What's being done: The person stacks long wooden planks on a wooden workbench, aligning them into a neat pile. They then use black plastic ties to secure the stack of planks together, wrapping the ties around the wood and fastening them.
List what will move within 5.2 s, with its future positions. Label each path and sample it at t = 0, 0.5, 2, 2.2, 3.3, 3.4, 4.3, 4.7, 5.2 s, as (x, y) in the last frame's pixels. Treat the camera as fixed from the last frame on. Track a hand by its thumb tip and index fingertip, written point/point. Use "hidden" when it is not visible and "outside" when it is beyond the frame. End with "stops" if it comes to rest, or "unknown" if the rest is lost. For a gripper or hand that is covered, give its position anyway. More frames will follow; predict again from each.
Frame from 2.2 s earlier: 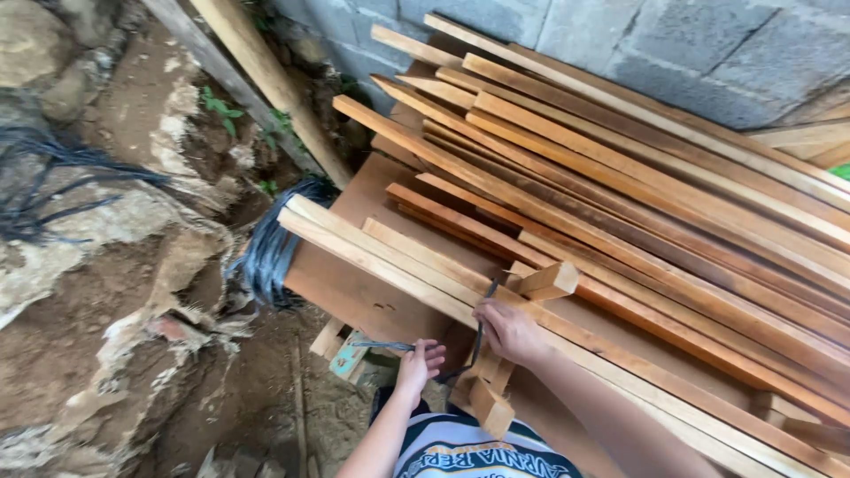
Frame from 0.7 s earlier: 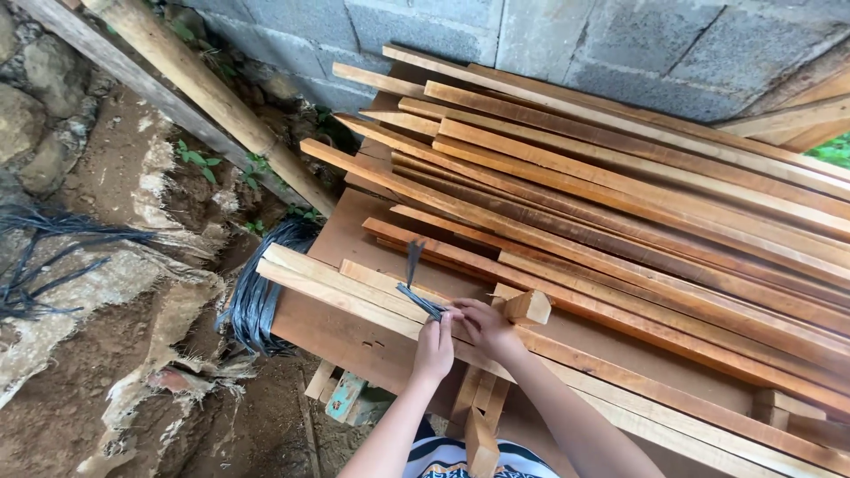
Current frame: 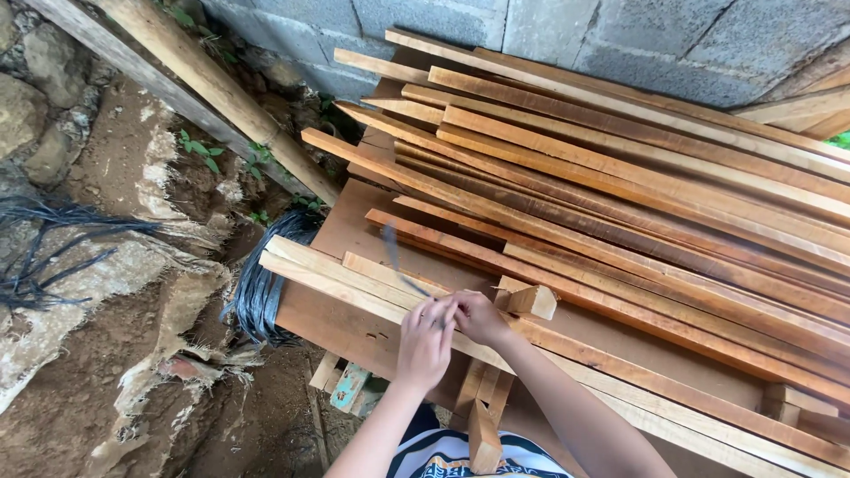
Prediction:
black plastic tie: (438, 313) (445, 297) (448, 299) (453, 298) (453, 306) (450, 306) (458, 299) (455, 308) (459, 302)
left hand: (454, 321)/(458, 304) (458, 280)/(446, 301) (460, 278)/(451, 292) (466, 283)/(457, 283) (455, 307)/(455, 308) (452, 308)/(451, 307) (454, 305)/(449, 328) (446, 324)/(446, 336) (449, 306)/(447, 329)
right hand: (447, 308)/(448, 314) (454, 301)/(446, 300) (445, 306)/(452, 307) (459, 287)/(458, 299) (466, 310)/(464, 318) (465, 311)/(461, 316) (468, 277)/(461, 289) (471, 280)/(465, 287) (473, 271)/(470, 284)

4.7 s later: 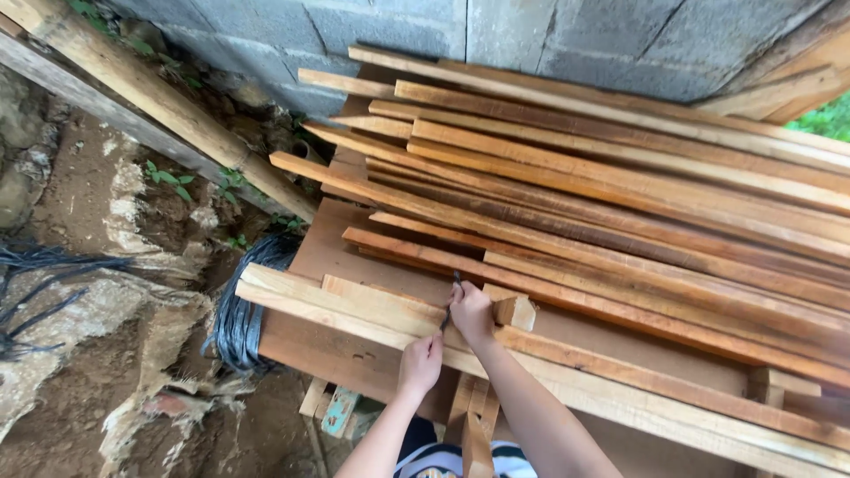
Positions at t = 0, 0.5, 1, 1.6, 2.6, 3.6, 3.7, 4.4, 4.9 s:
left hand: (438, 338)/(440, 349) (439, 320)/(440, 344) (446, 308)/(453, 327) (432, 299)/(442, 294) (451, 310)/(448, 325) (452, 311)/(450, 333) (453, 316)/(454, 339) (450, 314)/(454, 331) (457, 312)/(458, 336)
right hand: (459, 289)/(454, 296) (461, 280)/(459, 293) (450, 288)/(448, 298) (450, 291)/(453, 300) (450, 283)/(454, 290) (448, 284)/(454, 291) (448, 285)/(453, 291) (447, 276)/(442, 289) (450, 301)/(452, 311)

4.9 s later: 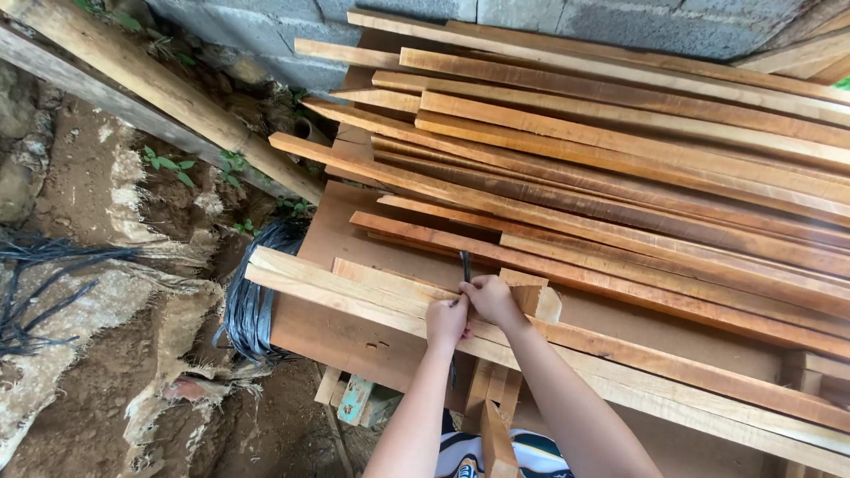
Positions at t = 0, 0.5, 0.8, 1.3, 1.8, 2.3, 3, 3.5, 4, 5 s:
black plastic tie: (464, 300) (460, 287) (458, 298) (456, 300) (464, 294) (463, 293) (454, 322) (456, 310) (460, 295) (458, 293)
left hand: (471, 299)/(473, 323) (461, 294)/(466, 315) (461, 300)/(468, 314) (462, 302)/(467, 318) (464, 302)/(465, 320) (461, 304)/(470, 320) (444, 375)/(450, 399) (424, 259)/(418, 259) (451, 302)/(460, 280) (452, 293)/(450, 292)
right hand: (463, 287)/(466, 296) (467, 255)/(457, 267) (453, 269)/(460, 279) (452, 261)/(452, 274) (462, 281)/(465, 298) (462, 269)/(456, 283) (465, 270)/(455, 284) (453, 281)/(453, 294) (456, 283)/(451, 298) (459, 296)/(455, 287)

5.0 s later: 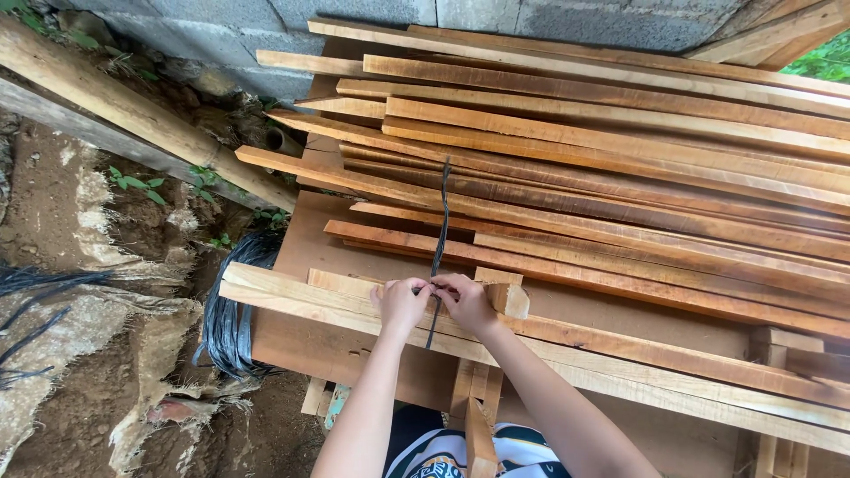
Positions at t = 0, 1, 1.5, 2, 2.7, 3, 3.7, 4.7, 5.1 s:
black plastic tie: (434, 288) (435, 292) (439, 307) (437, 298) (436, 293) (437, 297) (423, 305) stops
left hand: (430, 288)/(428, 289) (428, 295)/(427, 293) (420, 290)/(418, 288) (440, 265)/(418, 256) (433, 270)/(433, 274) (435, 269)/(438, 278) (424, 270)/(414, 256) (349, 366)/(349, 359) (242, 364)/(244, 353)
right hand: (435, 291)/(431, 282) (440, 298)/(431, 292) (458, 323)/(449, 318) (441, 316)/(452, 313) (443, 318)/(452, 323) (435, 323)/(447, 315) (451, 347)/(452, 317) (314, 383)/(314, 365) (262, 360)/(261, 347)

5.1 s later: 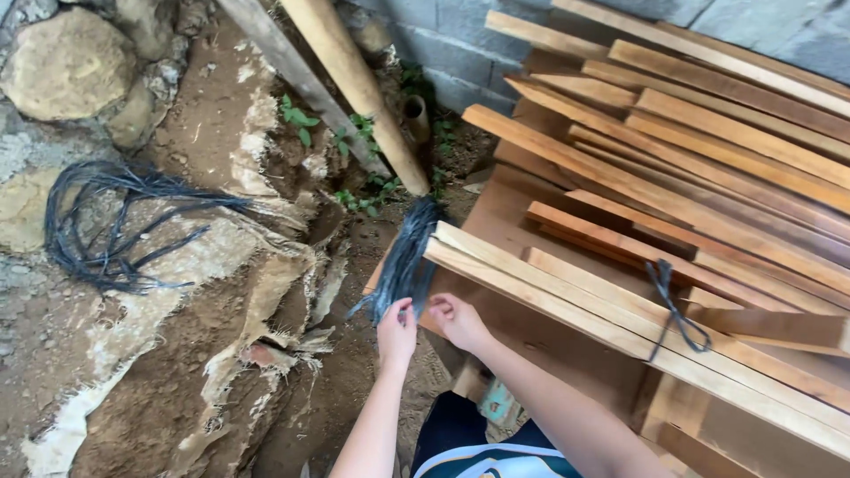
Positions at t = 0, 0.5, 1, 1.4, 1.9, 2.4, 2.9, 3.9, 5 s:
black plastic tie: hidden (399, 287) (399, 282) (554, 275) (707, 396) outside outside outside outside
left hand: (410, 312)/(412, 302) (396, 291)/(395, 291) (399, 287)/(393, 285) (421, 296)/(416, 298) (639, 346)/(632, 338) outside outside outside outside
right hand: (432, 313)/(430, 300) (397, 269)/(404, 275) (404, 273)/(398, 274) (542, 248)/(531, 260) (707, 386)/(703, 378) outside outside outside outside

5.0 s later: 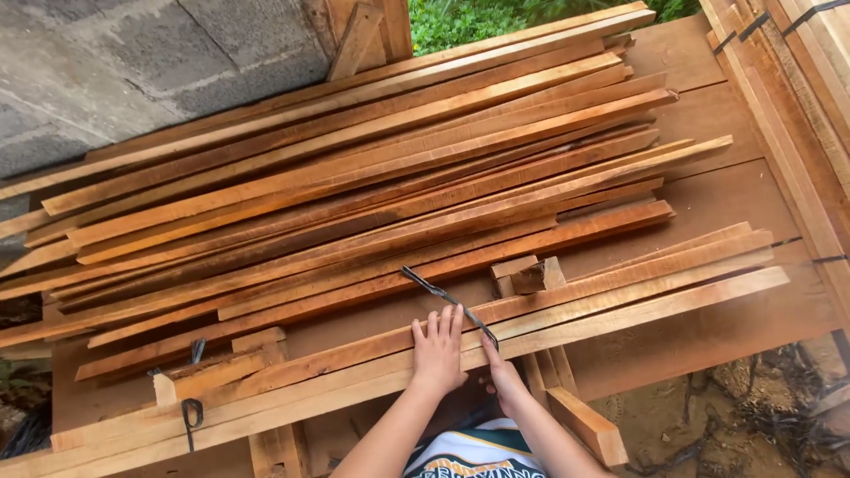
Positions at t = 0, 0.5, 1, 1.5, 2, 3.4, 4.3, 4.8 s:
black plastic tie: (489, 335) (490, 336) (490, 357) (463, 361) hidden (469, 297) (464, 293) (461, 280)
left hand: (462, 371)/(455, 305) (464, 370)/(456, 308) (473, 313)/(469, 307) (468, 373)/(464, 371) (431, 389)/(434, 403) (473, 269)/(478, 283) (463, 266)/(474, 273) (458, 270)/(464, 277)
right hand: (485, 337)/(473, 363) (485, 335)/(474, 364) (476, 403)/(489, 396) (469, 367)/(466, 346) (486, 402)/(482, 408) (497, 401)/(491, 384) (460, 302)/(460, 292) (461, 286)/(463, 305)

